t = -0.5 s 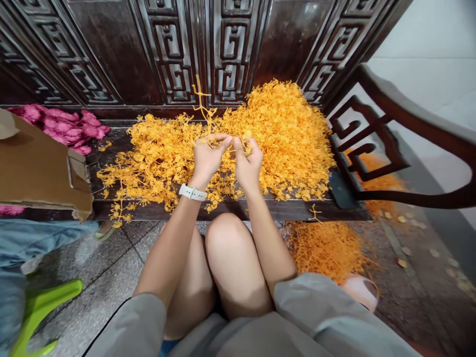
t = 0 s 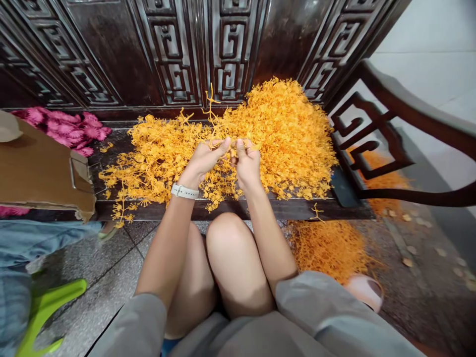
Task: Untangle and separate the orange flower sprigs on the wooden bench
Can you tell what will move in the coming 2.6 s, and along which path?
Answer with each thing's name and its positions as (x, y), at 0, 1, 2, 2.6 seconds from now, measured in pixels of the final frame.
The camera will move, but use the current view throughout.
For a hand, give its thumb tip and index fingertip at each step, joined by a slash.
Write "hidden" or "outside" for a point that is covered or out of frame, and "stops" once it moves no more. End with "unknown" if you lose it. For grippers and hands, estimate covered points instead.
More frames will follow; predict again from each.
orange flower sprig: (214, 121) (172, 110) (227, 136) (192, 119)
left hand: (238, 142)/(234, 149) (195, 126)/(193, 129) (226, 140)/(230, 145) (219, 127)/(215, 126)
right hand: (237, 136)/(233, 147) (217, 230)/(212, 243) (228, 150)/(231, 161) (233, 151)/(241, 138)

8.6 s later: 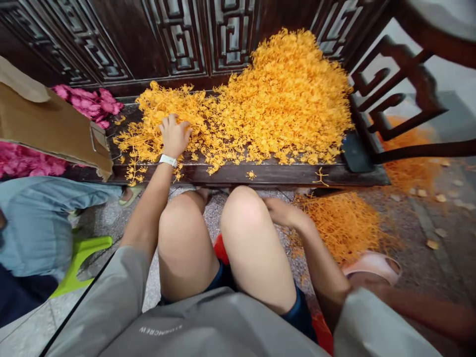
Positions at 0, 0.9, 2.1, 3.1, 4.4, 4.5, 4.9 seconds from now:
orange flower sprig: hidden hidden hidden (242, 86) (239, 107) (238, 105) (228, 101)
left hand: (192, 130)/(190, 123) (189, 134)/(165, 119) (179, 139)/(168, 132) (248, 95)/(235, 98) (234, 114)/(227, 105) (228, 112)/(222, 104) (219, 108)/(218, 105)

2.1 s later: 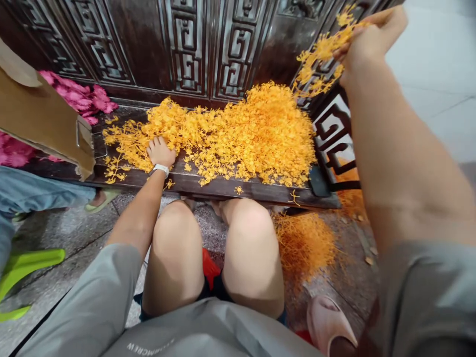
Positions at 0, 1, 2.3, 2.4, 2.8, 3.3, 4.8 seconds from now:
orange flower sprig: hidden (247, 117) (239, 131) (238, 129) (231, 124) (197, 120) (211, 94)
left hand: (174, 147)/(163, 138) (250, 125)/(240, 125) (234, 136)/(229, 128) (229, 133)/(225, 126) (220, 128)/(219, 125) (203, 124)/(196, 130) (212, 115)/(209, 107)

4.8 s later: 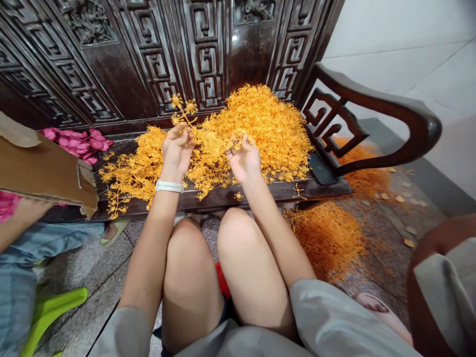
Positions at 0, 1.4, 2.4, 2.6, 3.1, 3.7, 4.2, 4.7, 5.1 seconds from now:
orange flower sprig: (184, 115) (210, 135) (182, 143) (177, 136) (201, 131) (221, 141) (222, 143) (210, 139) (203, 136)
left hand: (191, 133)/(185, 127) (213, 131)/(209, 135) (188, 127)/(184, 142) (180, 125)/(179, 139) (207, 131)/(204, 135) (221, 143)/(215, 145) (225, 149)/(220, 148) (220, 145)/(215, 146) (214, 137)/(210, 143)
right hand: (239, 134)/(242, 137) (208, 150)/(217, 133) (192, 168)/(201, 172) (226, 141)/(211, 148) (230, 129)/(227, 131) (228, 133)/(232, 138) (227, 131)/(229, 138) (217, 141)/(219, 140) (210, 144)/(214, 153)

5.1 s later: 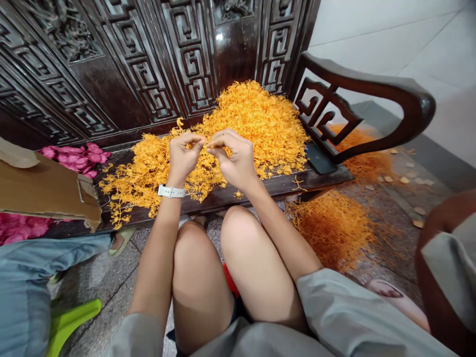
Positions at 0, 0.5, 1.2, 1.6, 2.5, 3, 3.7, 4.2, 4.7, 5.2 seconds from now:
orange flower sprig: (195, 139) (166, 137) (171, 134) (188, 129) (219, 144) (218, 150) (212, 148) (196, 136) (184, 131) (216, 144)
left hand: (206, 139)/(203, 144) (174, 132)/(174, 133) (180, 131)/(179, 130) (195, 131)/(194, 135) (220, 146)/(218, 146) (223, 152)/(213, 148) (216, 148)/(212, 144) (200, 142)/(198, 139) (196, 140)/(192, 140) (218, 146)/(216, 145)
right hand: (201, 146)/(207, 154) (237, 137)/(238, 140) (221, 196)/(229, 192) (218, 155)/(218, 147) (222, 147)/(225, 152) (221, 148)/(224, 152) (214, 157)/(216, 153) (208, 175)/(211, 170) (245, 139)/(242, 143) (215, 153)/(216, 150)

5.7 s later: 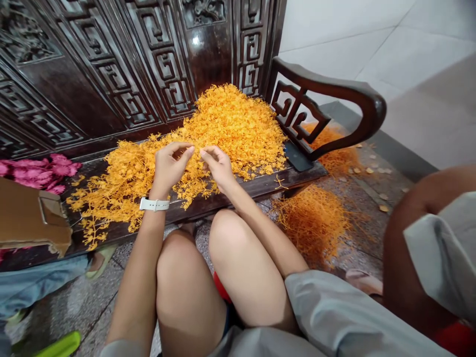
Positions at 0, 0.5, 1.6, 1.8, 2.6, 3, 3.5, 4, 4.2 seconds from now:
orange flower sprig: (196, 150) (202, 154) (172, 95) (174, 105) (185, 115) (184, 122) (170, 123) (185, 107) (188, 111)
left hand: (195, 148)/(193, 148) (198, 162)/(197, 150) (164, 102)/(158, 97) (176, 118)/(172, 113) (184, 127)/(183, 123) (180, 132)/(183, 128) (164, 134)/(164, 130) (187, 131)/(182, 123) (185, 126)/(187, 126)
right hand: (199, 150)/(202, 153) (210, 145)/(213, 150) (216, 104)/(215, 110) (208, 105)/(205, 116) (191, 118)/(198, 130) (184, 116)/(190, 128) (192, 168)/(192, 182) (183, 123)/(188, 124) (184, 128)/(189, 127)

